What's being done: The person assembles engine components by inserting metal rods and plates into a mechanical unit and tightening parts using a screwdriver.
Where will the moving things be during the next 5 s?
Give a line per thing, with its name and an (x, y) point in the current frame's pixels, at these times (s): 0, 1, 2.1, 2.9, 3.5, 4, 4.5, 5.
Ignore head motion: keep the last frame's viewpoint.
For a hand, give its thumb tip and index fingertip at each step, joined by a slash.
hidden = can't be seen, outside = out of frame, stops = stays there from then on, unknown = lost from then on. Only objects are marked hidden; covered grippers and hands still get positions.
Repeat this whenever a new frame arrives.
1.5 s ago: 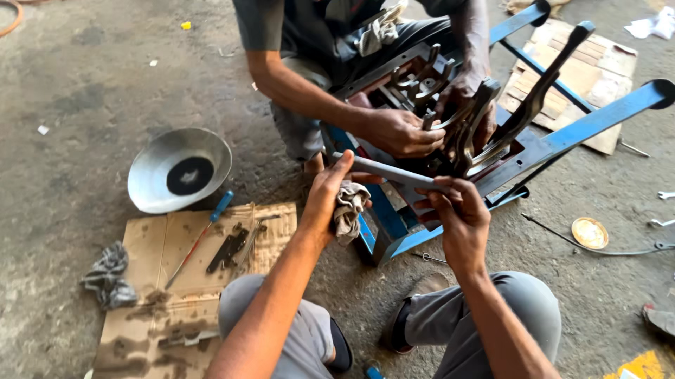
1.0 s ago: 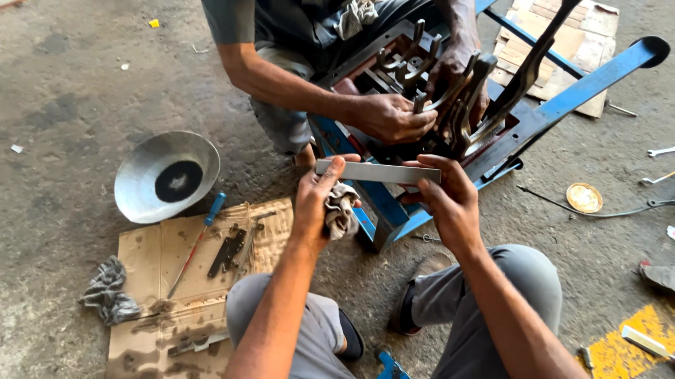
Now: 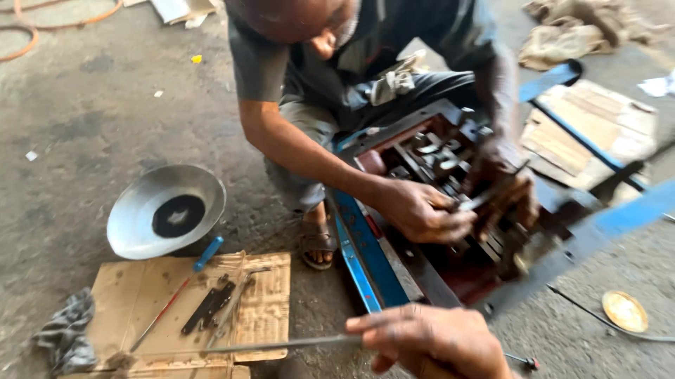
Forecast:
flat grey metal bar: (295, 343) (438, 257) (404, 236) (411, 238) (384, 250) (415, 264) (410, 284) (417, 281)
crumpled beige-grey rag: hidden (391, 308) (383, 328) (368, 345) (426, 359) (391, 346) (393, 339) (395, 342)
left hand: (277, 316)/(278, 318) (384, 253)/(390, 253) (346, 286)/(357, 275) (366, 290)/(385, 291) (405, 316)/(411, 297) (368, 285)/(387, 283) (377, 288)/(389, 275) (380, 287)/(392, 266)
right hand: (389, 335)/(373, 333) (497, 260)/(481, 241) (461, 287)/(447, 261) (486, 277)/(474, 252) (446, 298)/(439, 271) (491, 278)/(481, 265) (481, 282)/(472, 267) (478, 289)/(473, 259)

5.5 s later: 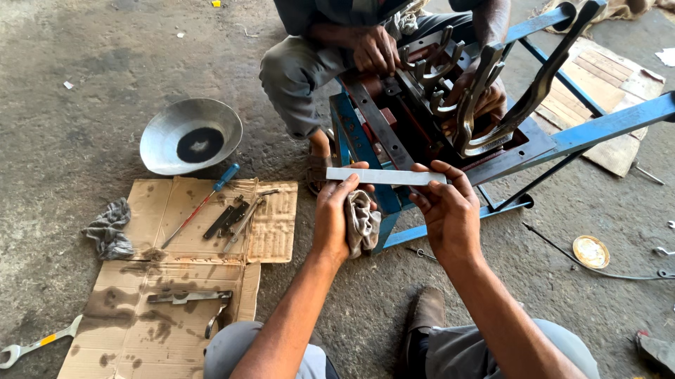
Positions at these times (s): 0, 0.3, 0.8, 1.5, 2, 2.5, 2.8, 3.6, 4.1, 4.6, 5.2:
flat grey metal bar: (386, 177) (387, 177) (387, 177) (389, 175) (376, 174) (403, 151) (406, 149) (392, 163) (399, 164) (399, 164) (414, 148)
left hand: (353, 177)/(366, 167) (354, 178)/(367, 166) (356, 178)/(366, 165) (353, 175)/(361, 175) (342, 171)/(351, 169) (357, 176)/(367, 168) (359, 177)/(370, 171) (375, 193)/(385, 174) (377, 191)/(387, 178) stops
right hand: (438, 181)/(436, 163) (439, 181)/(437, 164) (439, 184)/(438, 165) (437, 184)/(441, 164) (430, 180)/(425, 173) (431, 179)/(428, 168) (432, 178)/(428, 169) (398, 198)/(396, 181) (400, 197)/(397, 185) (396, 197)/(395, 186) (425, 182)/(418, 165)

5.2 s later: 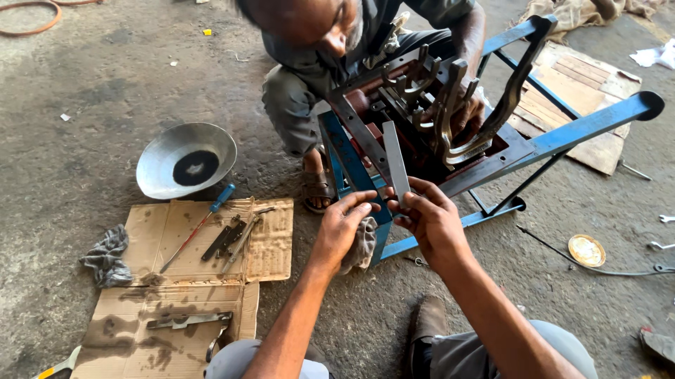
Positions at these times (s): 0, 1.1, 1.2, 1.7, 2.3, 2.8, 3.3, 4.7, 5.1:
flat grey metal bar: (397, 163) (401, 162) (403, 154) (406, 136) (406, 136) hidden hidden hidden hidden
crumpled beige-grey rag: (361, 244) (361, 247) (361, 247) (360, 247) (358, 246) (361, 239) (360, 226) (337, 251) (350, 253)
notched metal rail with shift fork: (197, 319) (197, 319) (197, 319) (197, 319) (197, 319) (197, 319) (197, 319) (198, 307) (241, 279)
left hand: (367, 206)/(375, 194) (368, 207)/(377, 200) (368, 207)/(377, 201) (365, 205)/(373, 197) (362, 205)/(371, 197) (356, 206)/(366, 194) (343, 204)/(360, 179) (224, 320)/(218, 323) (243, 278)/(242, 286)
right hand: (411, 194)/(403, 179) (422, 187)/(410, 172) (426, 183)/(416, 170) (392, 204)/(381, 197) (383, 211)/(373, 205) (383, 214)/(375, 205) (373, 217)/(363, 205) (346, 242)/(342, 228) (337, 233)/(332, 228)

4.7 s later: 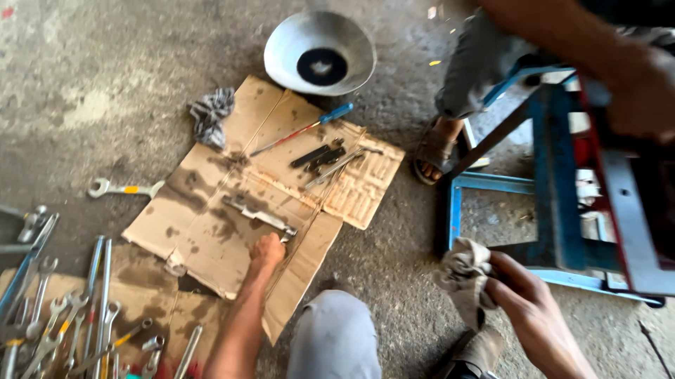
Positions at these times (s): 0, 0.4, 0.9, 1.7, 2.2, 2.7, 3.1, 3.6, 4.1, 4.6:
crumpled beige-grey rag: (466, 279) (483, 292) outside outside outside outside (660, 371) (639, 335) (582, 324) (582, 295)
notched metal rail with shift fork: (268, 220) (348, 243) outside outside outside hidden outside hidden hidden hidden
left hand: (282, 243)/(275, 241) (342, 236)/(335, 242) outside (621, 243)/(632, 245) (640, 259)/(658, 250) (655, 264)/(659, 262) (594, 231)/(607, 237) (587, 232)/(602, 227) (606, 258)/(613, 267) (596, 248)/(576, 261)
right hand: (489, 281)/(481, 256) (487, 267)/(471, 249) (639, 359)/(567, 291) outside/(668, 276) outside outside outside outside (633, 308)/outside (670, 313)/(674, 283)

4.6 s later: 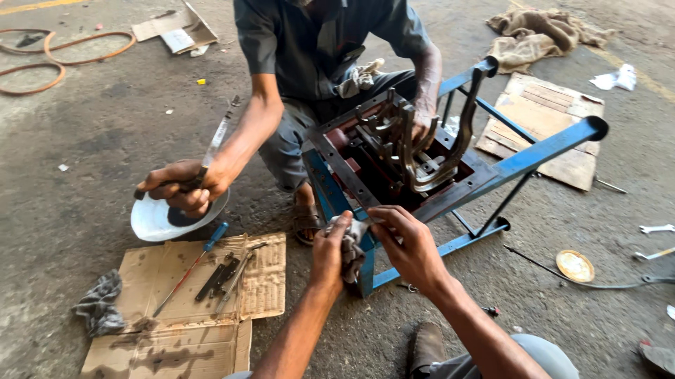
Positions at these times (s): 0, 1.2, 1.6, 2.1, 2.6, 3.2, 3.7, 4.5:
crumpled beige-grey rag: (351, 247) (359, 250) (359, 278) (362, 259) (359, 257) (361, 256) (365, 253) (369, 250)
left hand: (346, 216)/(354, 228) (338, 216)/(358, 196) (331, 213)/(353, 193) (341, 214)/(365, 203) (352, 212)/(370, 223) (351, 218)/(366, 221) (357, 221)/(369, 222) (360, 222)/(372, 221)
right hand: (374, 228)/(369, 211) (355, 253)/(354, 223) (366, 268)/(354, 261) (364, 240)/(365, 232) (361, 242)/(358, 231) (369, 236)/(364, 227) (378, 234)/(368, 227) (392, 233)/(379, 226)

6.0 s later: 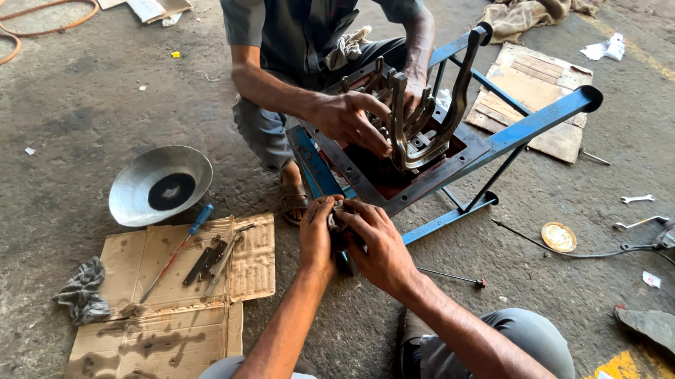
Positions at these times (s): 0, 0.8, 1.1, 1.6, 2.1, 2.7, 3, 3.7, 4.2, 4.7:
crumpled beige-grey rag: (340, 225) (341, 224) (343, 225) (352, 219) (353, 222) stops
left hand: (328, 199)/(339, 197) (329, 197)/(338, 202) (330, 201)/(337, 201) (341, 201)/(347, 204) (343, 203)/(348, 204) stops
right hand: (347, 237)/(339, 212) (349, 234)/(340, 207) (348, 233)/(340, 209) (363, 228)/(352, 196) (370, 225)/(353, 200) stops

